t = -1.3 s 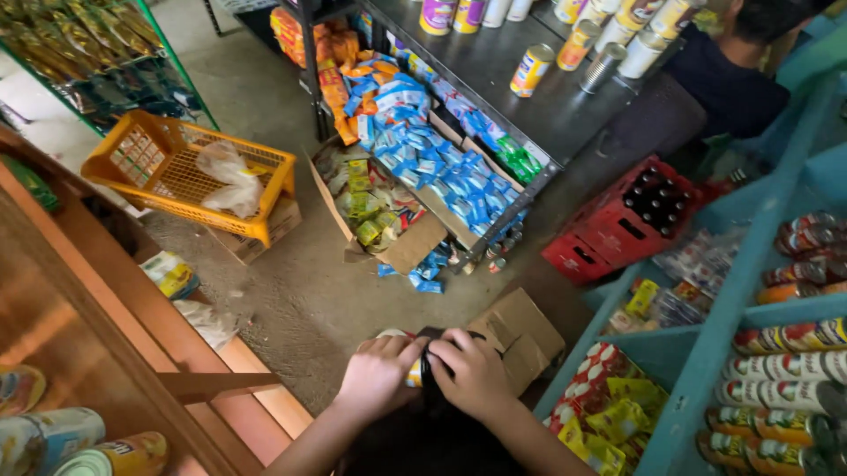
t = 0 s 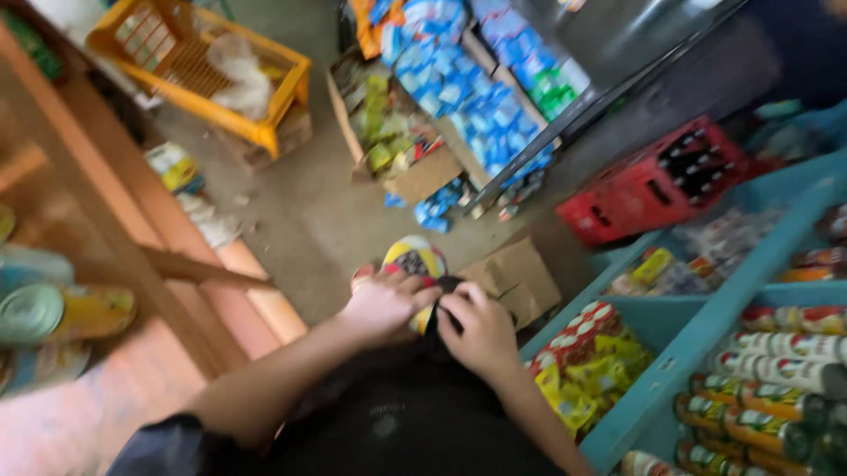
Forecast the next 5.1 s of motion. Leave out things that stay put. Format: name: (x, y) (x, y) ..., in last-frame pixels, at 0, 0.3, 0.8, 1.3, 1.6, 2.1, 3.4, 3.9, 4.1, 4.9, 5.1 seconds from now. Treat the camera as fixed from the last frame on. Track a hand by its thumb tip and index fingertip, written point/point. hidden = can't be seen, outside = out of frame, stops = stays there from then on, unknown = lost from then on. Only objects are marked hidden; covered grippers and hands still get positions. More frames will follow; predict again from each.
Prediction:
small can with yellow label: (412, 313) (403, 302) (354, 252) (345, 245) (343, 241) (349, 240) (359, 248) (360, 243) (357, 245) stops
black cloth: (450, 311) (439, 313) (388, 275) (382, 259) (381, 254) (375, 251) (410, 235) (400, 256) (395, 239) (383, 258) (387, 248)
left hand: (409, 328)/(432, 293) (405, 315)/(423, 275) (361, 274)/(369, 230) (354, 262)/(358, 216) (359, 245)/(360, 207) (360, 243)/(362, 205) (370, 258)/(379, 215) (371, 255)/(377, 210) (371, 256)/(376, 210) (372, 266)/(374, 208) (375, 249)/(373, 204)
right hand: (439, 315)/(441, 308) (424, 307)/(426, 303) (383, 252)/(375, 245) (380, 231)/(374, 225) (373, 235)/(371, 228) (373, 228)/(371, 219) (383, 223)/(382, 214) (379, 244)/(380, 239) (376, 244)/(377, 237) (379, 228)/(379, 224) (370, 242)/(371, 234)

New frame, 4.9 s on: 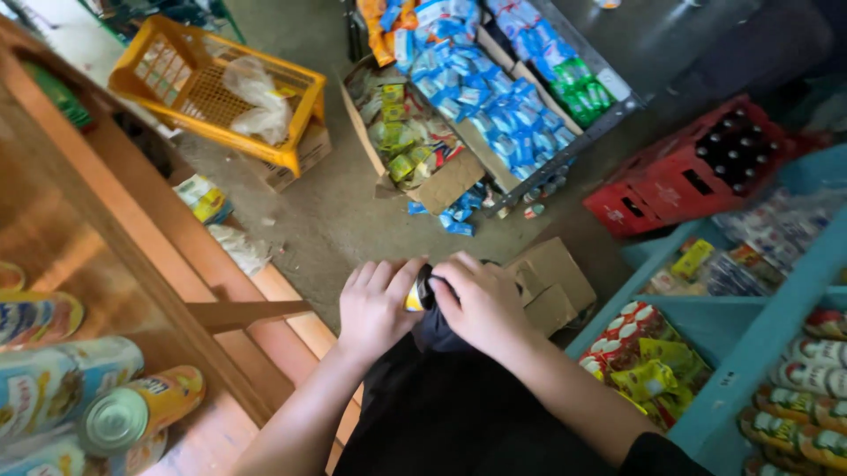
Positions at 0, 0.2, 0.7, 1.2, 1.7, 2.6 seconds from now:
small can with yellow label: (404, 292) (407, 299) (410, 292) (421, 307) (416, 301) (406, 299)
black cloth: (441, 317) (449, 314) (498, 274) (457, 305) (461, 322) (455, 305)
left hand: (425, 316)/(424, 260) (429, 303)/(424, 260) (420, 310)/(425, 257) (444, 317)/(440, 267) (434, 312)/(434, 267) (421, 315)/(427, 266)
right hand: (434, 287)/(434, 282) (430, 309)/(431, 302) (443, 290)/(452, 287) (450, 288)/(451, 282) (442, 313)/(444, 306) (441, 284)/(447, 277)

